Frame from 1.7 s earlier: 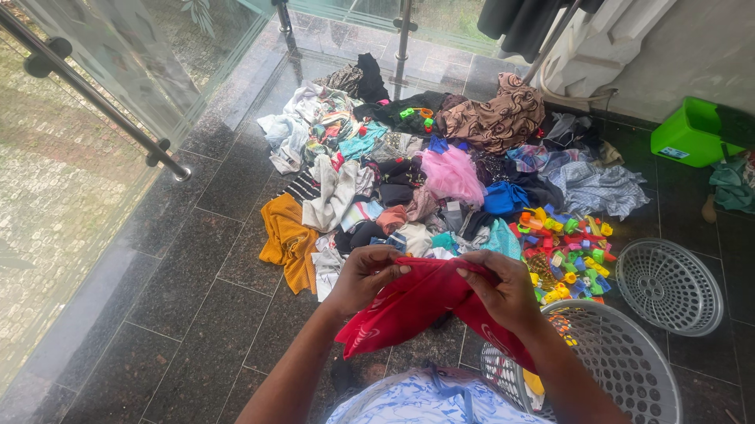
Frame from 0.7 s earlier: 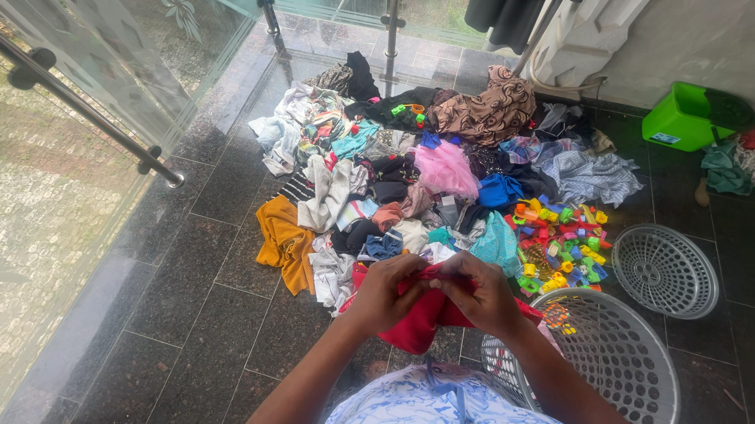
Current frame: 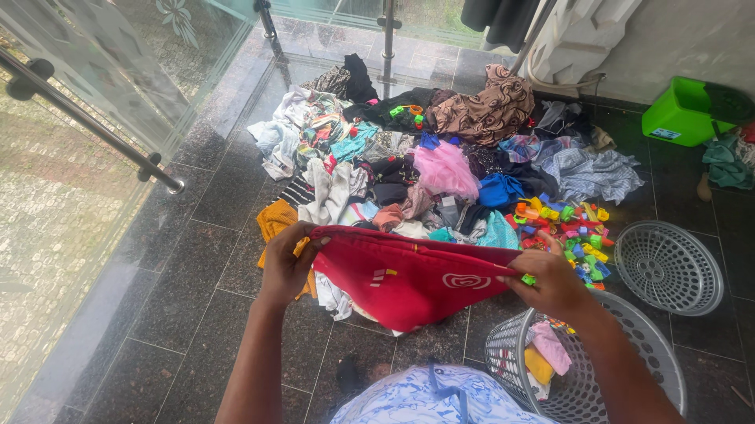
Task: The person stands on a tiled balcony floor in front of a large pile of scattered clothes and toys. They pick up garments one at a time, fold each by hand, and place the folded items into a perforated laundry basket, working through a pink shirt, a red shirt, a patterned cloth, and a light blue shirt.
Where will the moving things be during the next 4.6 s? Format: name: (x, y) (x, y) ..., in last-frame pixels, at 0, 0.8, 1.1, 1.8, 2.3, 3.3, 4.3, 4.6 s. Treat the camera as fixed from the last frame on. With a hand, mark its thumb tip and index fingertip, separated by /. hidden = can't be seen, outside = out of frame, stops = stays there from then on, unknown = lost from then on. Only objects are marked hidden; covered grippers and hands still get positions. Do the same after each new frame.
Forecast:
red cloth with spiral and square print: (413, 277) (442, 270) (430, 268) (435, 286) (436, 253) (435, 280) (417, 297) (422, 298)
left hand: (324, 239)/(324, 235) (331, 239)/(329, 238) (325, 247)/(320, 248) (414, 250)/(415, 238) (422, 248)/(422, 239) (397, 276)/(414, 259) (394, 287)/(412, 273) (399, 295)/(417, 280)
right hand: (505, 278)/(508, 272) (541, 242)/(542, 217) (562, 251)/(566, 236) (446, 244)/(456, 245) (433, 263)/(434, 256) (518, 256)/(501, 258) (476, 292)/(466, 276) (461, 282)/(460, 253)

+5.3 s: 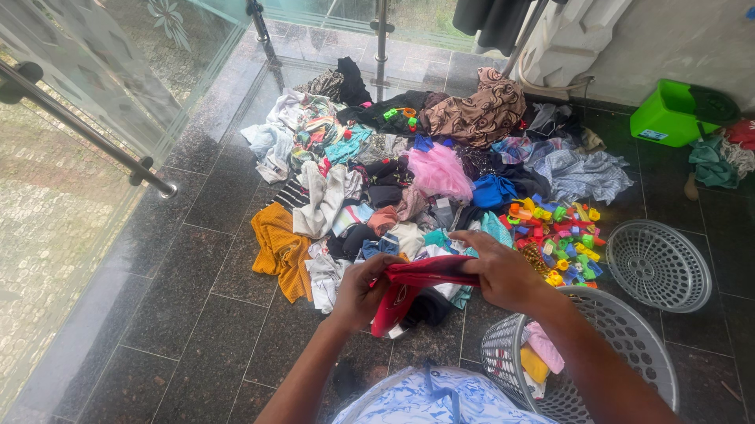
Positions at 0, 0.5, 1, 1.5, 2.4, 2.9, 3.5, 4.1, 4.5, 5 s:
red cloth with spiral and square print: (415, 283) (431, 291) (446, 259) (446, 252) (457, 272) (427, 301) (421, 288) (445, 280) (434, 293) (442, 265)
left hand: (391, 277)/(403, 264) (375, 255)/(386, 241) (379, 224)/(397, 210) (419, 295)/(403, 241) (413, 318)/(427, 263) (389, 273)/(403, 277) (385, 267)/(384, 257) (407, 291)/(402, 259) (394, 275)/(373, 237) (396, 269)/(387, 257)
right hand: (478, 274)/(459, 271) (467, 290)/(477, 275) (488, 264)/(505, 201) (481, 232)/(482, 216) (503, 259)/(504, 234) (475, 281)/(463, 275) (463, 289)/(470, 257) (487, 297)/(498, 261) (466, 283)/(471, 269) (471, 268)/(473, 260)

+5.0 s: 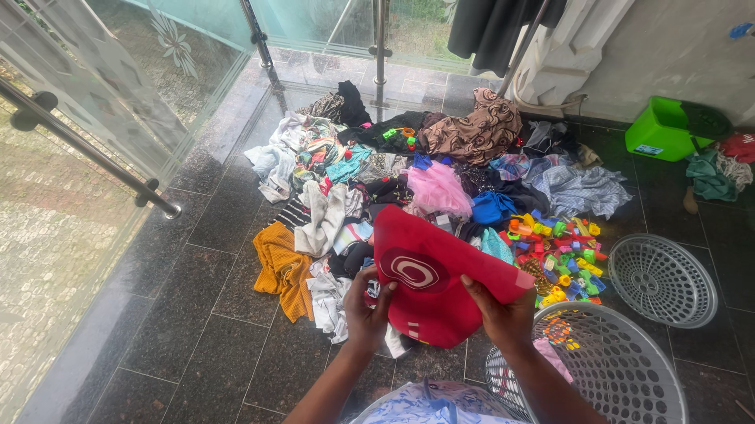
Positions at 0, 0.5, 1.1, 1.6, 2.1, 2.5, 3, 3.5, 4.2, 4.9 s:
red cloth with spiral and square print: (439, 277) (435, 285) (434, 302) (427, 301) (420, 288) (419, 283) (415, 278) (416, 311) (415, 303) (411, 291)
left hand: (394, 282)/(385, 269) (372, 274)/(377, 269) (390, 284)/(399, 271) (385, 281)/(386, 273) (381, 289)/(351, 261) (391, 301)/(387, 271) (381, 304)/(372, 256) (381, 282)/(377, 270) (381, 274)/(380, 262) (380, 281)/(351, 246)
right hand: (467, 278)/(469, 272) (473, 280)/(471, 274) (474, 281)/(465, 272) (469, 268)/(462, 259) (465, 270)/(472, 252) (465, 289)/(463, 258) (456, 284)/(453, 254) (463, 263)/(459, 260) (458, 278)/(446, 267) (462, 257)/(460, 237)

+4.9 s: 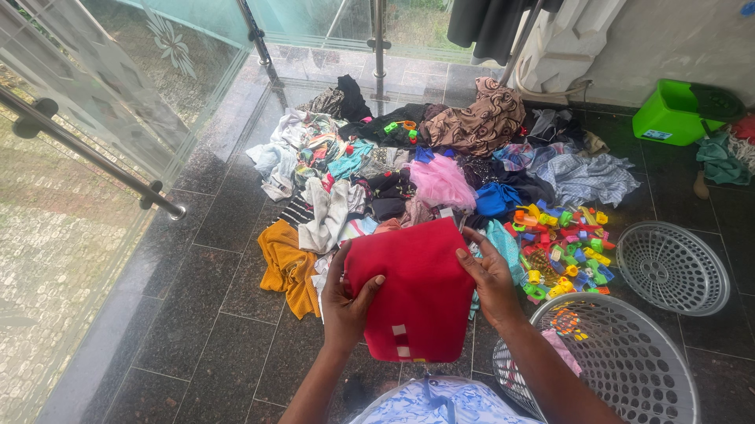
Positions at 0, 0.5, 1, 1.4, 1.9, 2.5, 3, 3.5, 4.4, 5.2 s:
red cloth with spiral and square print: (413, 289) (413, 286) (412, 281) (421, 301) (416, 323) (424, 261) (416, 274) (399, 298) (360, 328) outside
left hand: (381, 280)/(351, 245) (390, 306)/(368, 246) (376, 284)/(371, 258) (363, 263)/(372, 256) (359, 253)/(376, 253) (412, 276)/(384, 240) (399, 264)/(397, 248) (407, 309)/(397, 272) (322, 319)/(338, 290) (446, 422)/(447, 387)
right hand: (463, 253)/(461, 233) (455, 294)/(455, 240) (459, 266)/(463, 251) (466, 253)/(465, 244) (498, 239)/(445, 259) (433, 247)/(429, 246) (438, 253)/(423, 259) (409, 283)/(408, 238) (397, 301)/(385, 294) (536, 419)/(523, 399)

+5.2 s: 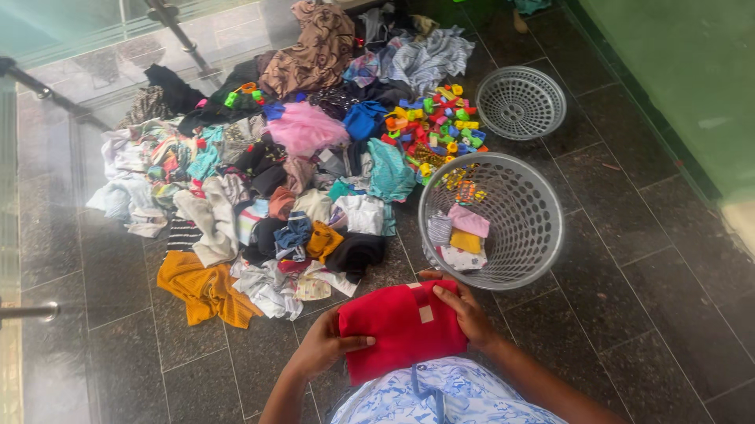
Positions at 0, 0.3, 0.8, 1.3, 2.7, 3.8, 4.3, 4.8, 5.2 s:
red cloth with spiral and square print: (401, 327) (453, 317) (533, 274) (559, 259) (458, 263) (445, 265) (480, 280) stops
left hand: (371, 339)/(366, 310) (419, 328)/(399, 273) (492, 298)/(482, 273) (526, 284)/(510, 249) (431, 274)/(434, 266) (429, 288)/(422, 278) (457, 280)/(457, 272) (466, 278)/(473, 264) (457, 308)/(465, 292)
right hand: (439, 289)/(425, 281) (480, 287)/(468, 295) (543, 277)/(531, 275) (583, 312)/(554, 285) (470, 274)/(465, 266) (457, 267)/(456, 261) (483, 281)/(481, 268) (536, 315)/(528, 296) (570, 351)/(562, 328)

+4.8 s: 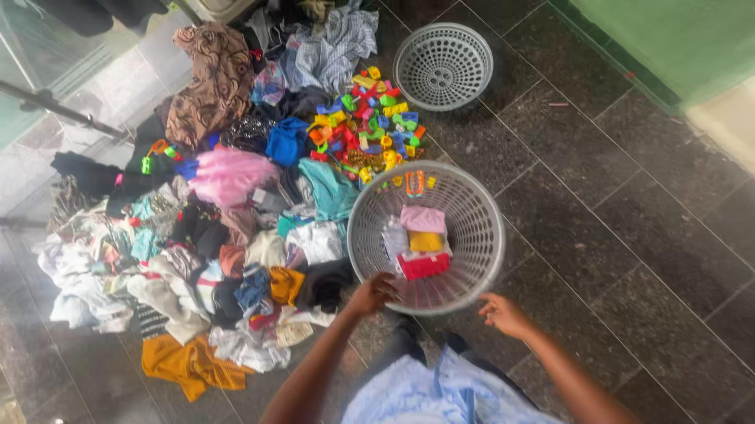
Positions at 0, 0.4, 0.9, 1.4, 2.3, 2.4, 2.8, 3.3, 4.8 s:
red, cream and yellow patterned cloth: (287, 329) (287, 329) (287, 329) (287, 329) (287, 329) (287, 329) (287, 329) (271, 336) (220, 357)
left hand: (391, 292)/(397, 272) (387, 333)/(393, 309) (376, 384)/(380, 358) outside/(327, 419) outside outside/(241, 422) (253, 394)/(250, 378) (259, 376)/(259, 362) (208, 387)/(230, 372)
right hand: (480, 307)/(470, 286) (523, 341)/(511, 315) (508, 342)/(498, 331) (377, 354)/(366, 346) (303, 344)/(297, 344) (302, 340)/(297, 342) (294, 325)/(289, 326) (290, 344)/(284, 344) (232, 370)/(228, 369)

